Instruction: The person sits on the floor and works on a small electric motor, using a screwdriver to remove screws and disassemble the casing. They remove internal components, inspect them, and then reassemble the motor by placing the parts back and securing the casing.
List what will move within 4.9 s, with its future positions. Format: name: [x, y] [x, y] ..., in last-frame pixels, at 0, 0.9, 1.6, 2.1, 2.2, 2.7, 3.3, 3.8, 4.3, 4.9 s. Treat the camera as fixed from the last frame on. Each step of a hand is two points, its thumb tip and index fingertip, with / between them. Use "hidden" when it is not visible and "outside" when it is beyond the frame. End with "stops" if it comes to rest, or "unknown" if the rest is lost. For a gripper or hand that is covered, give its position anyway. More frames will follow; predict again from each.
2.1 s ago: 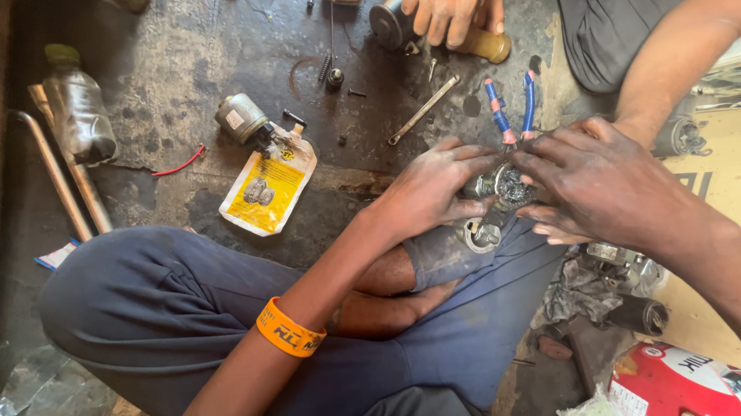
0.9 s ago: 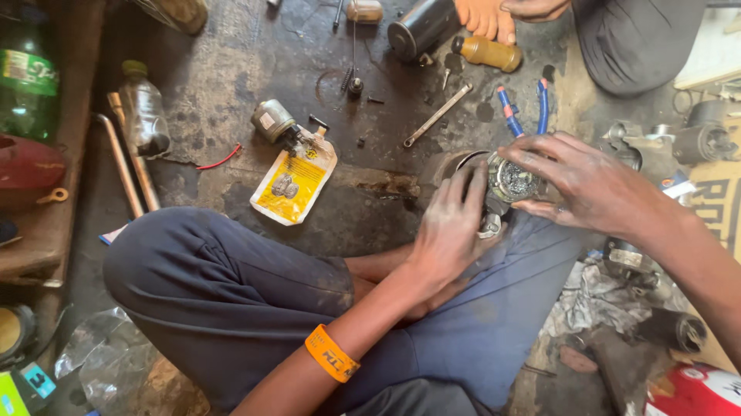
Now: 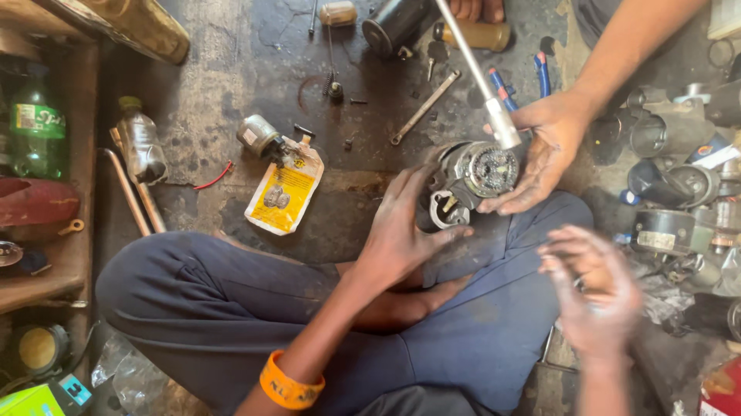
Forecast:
starter motor gear housing: [472, 179] [473, 177] [470, 177] [470, 177] [470, 177] [472, 175] [474, 177] [473, 178] [503, 180] [494, 187]
left hand: [467, 232]/[436, 162] [468, 226]/[451, 148] [465, 230]/[447, 146] [467, 230]/[447, 145] [465, 231]/[448, 146] [467, 227]/[448, 147] [465, 229]/[449, 148] [476, 209]/[452, 168] [502, 212]/[479, 160] [483, 219]/[478, 162]
right hand: [548, 253]/[566, 223] [509, 255]/[514, 246] [506, 252]/[510, 245] [506, 250]/[510, 245] [505, 250]/[509, 245] [505, 250]/[509, 244] [504, 252]/[506, 247] [540, 196]/[530, 178] [546, 209]/[539, 189] [528, 186]/[529, 163]

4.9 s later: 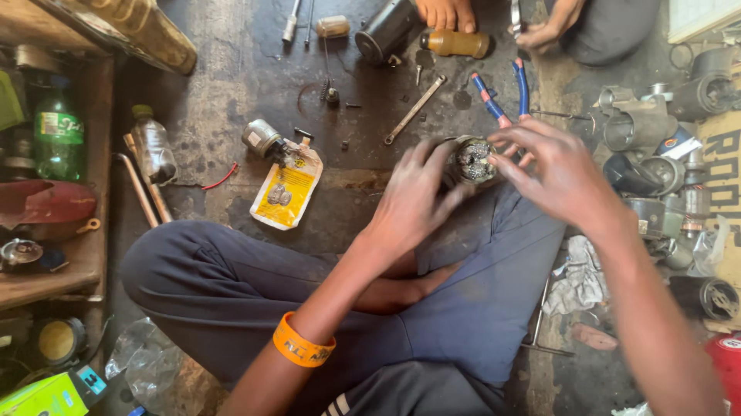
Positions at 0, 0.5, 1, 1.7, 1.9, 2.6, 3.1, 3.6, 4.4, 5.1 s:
starter motor gear housing: [468, 165] [462, 181] [462, 184] [463, 190] [459, 188] [449, 172] stops
dark round metal gear part: hidden hidden hidden hidden hidden [365, 193] [374, 207] [388, 221] [388, 231] [392, 228]
small steel planet gears: hidden hidden [586, 155] hidden hidden hidden [493, 160] [441, 325] [472, 272] [468, 259]
left hand: [459, 192]/[452, 143] [462, 156]/[462, 154] [478, 156]/[475, 155] [484, 166]/[486, 156] [495, 150]/[496, 132] [359, 209]/[353, 189] [361, 206]/[362, 205] [394, 240]/[397, 233] [395, 248]/[393, 240] [395, 240]/[387, 236]
right hand: [495, 163]/[495, 144] [495, 163]/[510, 147] [589, 167]/[567, 142] [494, 190]/[504, 176] [489, 188]/[494, 175] [475, 185]/[467, 153] [505, 173]/[483, 149] [429, 327]/[428, 331] [455, 270]/[456, 263] [449, 257]/[455, 249]

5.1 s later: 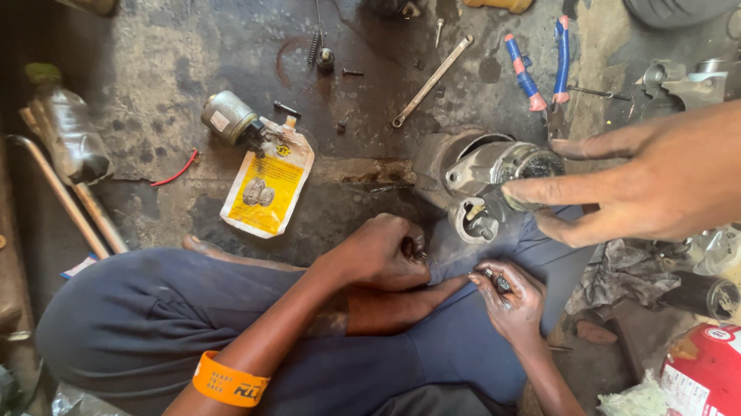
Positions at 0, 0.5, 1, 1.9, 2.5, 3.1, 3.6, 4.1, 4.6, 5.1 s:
dark round metal gear part: [412, 248] [423, 241] [426, 240] [419, 243] [417, 249] [414, 251] [420, 257] [430, 266] stops
small steel planet gears: [496, 278] [499, 278] [501, 290] [499, 282] [501, 286] [502, 288] [502, 288] [506, 289] [524, 269] [560, 188]
left hand: [417, 266]/[405, 256] [437, 260]/[425, 243] [440, 260]/[431, 242] [437, 266]/[436, 249] [429, 269]/[430, 257] [423, 268]/[425, 260] [429, 278]/[435, 266] [437, 288]/[445, 278] [444, 295]/[448, 281] [444, 293]/[448, 275]
right hand: [473, 274]/[480, 265] [472, 272]/[488, 260] [476, 273]/[490, 256] [478, 277]/[491, 267] [480, 283]/[492, 272] [479, 284]/[491, 275] [482, 283]/[490, 275] [483, 283]/[487, 274] [533, 277]/[513, 254] [566, 209]/[564, 182]

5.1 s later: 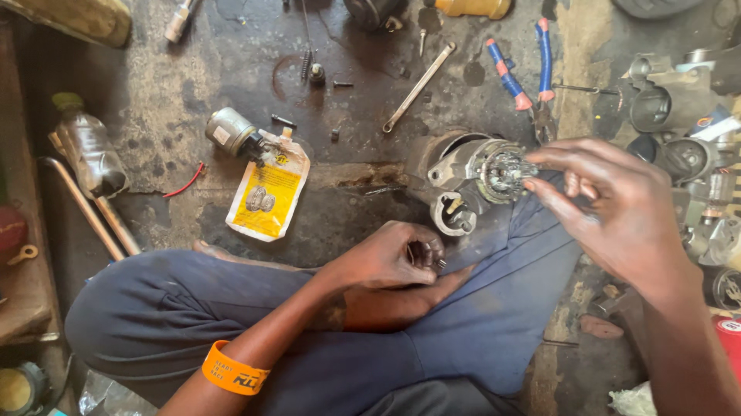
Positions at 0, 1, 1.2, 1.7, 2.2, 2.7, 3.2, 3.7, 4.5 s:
dark round metal gear part: [424, 254] [420, 250] [420, 248] [422, 247] [423, 251] [421, 243] [407, 226] [393, 208] hidden
small steel planet gears: [528, 170] [605, 194] [583, 210] hidden hidden hidden hidden hidden hidden
left hand: [432, 277]/[436, 261] [429, 275]/[435, 263] [428, 275]/[433, 267] [428, 279]/[437, 267] [429, 282]/[434, 268] [422, 275]/[428, 264] [412, 251]/[416, 241] [406, 254]/[410, 246] [491, 174]/[490, 170]
right hand: [535, 189]/[531, 163] [543, 192]/[544, 176] [562, 231]/[555, 212] [527, 205]/[536, 180] [523, 208]/[525, 192] [526, 205]/[530, 194] [506, 163]/[507, 146] [539, 204]/[533, 191] [573, 261]/[567, 244]

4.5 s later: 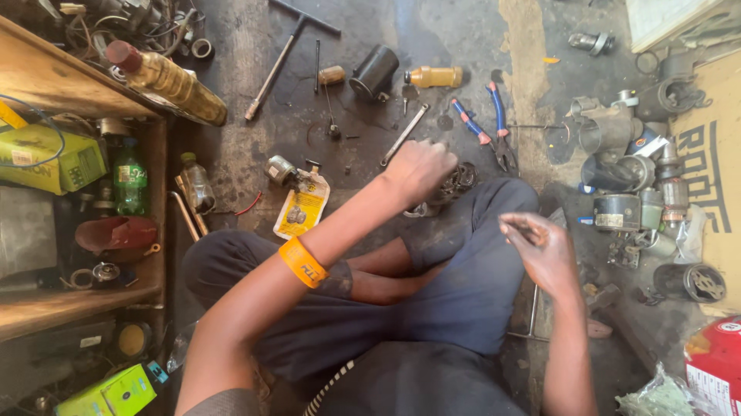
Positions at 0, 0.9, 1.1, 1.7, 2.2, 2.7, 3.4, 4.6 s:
starter motor gear housing: [449, 187] [433, 186] [435, 187] [435, 193] [436, 199] stops
left hand: [436, 171]/[436, 169] [415, 178]/[428, 155] [416, 178]/[426, 156] [413, 177]/[424, 153] [412, 181]/[422, 159] [411, 180]/[419, 155] [429, 190]/[416, 166] [418, 184]/[415, 173]
right hand: [505, 229]/[502, 219] [441, 199]/[452, 150] [440, 200]/[450, 156] [441, 196]/[451, 154] [439, 200]/[454, 156] [454, 209]/[465, 191] [438, 202]/[462, 167] [439, 202]/[457, 162]

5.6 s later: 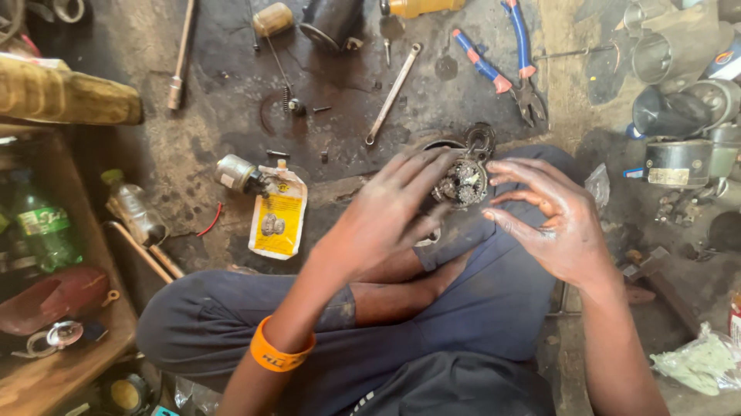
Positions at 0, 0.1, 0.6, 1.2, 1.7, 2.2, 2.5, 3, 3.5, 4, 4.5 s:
starter motor gear housing: [456, 187] [460, 182] [457, 175] [455, 180] [455, 180] [445, 167] [449, 164] [453, 169] [453, 169] [448, 174] [458, 172]
wooden-handled screwdriver: [269, 32] [269, 32] [269, 32] [263, 23] [510, 188] [519, 263] [519, 259] [478, 249] [483, 239] [502, 241] [496, 235]
left hand: [440, 209]/[447, 148] [451, 214]/[452, 150] [465, 239]/[441, 180] [285, 30]/[267, 33] [420, 210]/[428, 194] [463, 237]/[460, 181] [466, 219]/[465, 158] [464, 218]/[463, 158] [466, 219]/[460, 158] [429, 210]/[454, 154] [442, 215]/[446, 154]
right hand: [495, 216]/[497, 168] [501, 220]/[502, 173] [481, 103]/[477, 81] [566, 94]/[561, 75] [560, 260]/[577, 176] [510, 253]/[506, 243] [508, 245]/[507, 235] [475, 233]/[465, 233] [482, 227]/[475, 220] [493, 233]/[491, 220] [489, 228]/[482, 206]

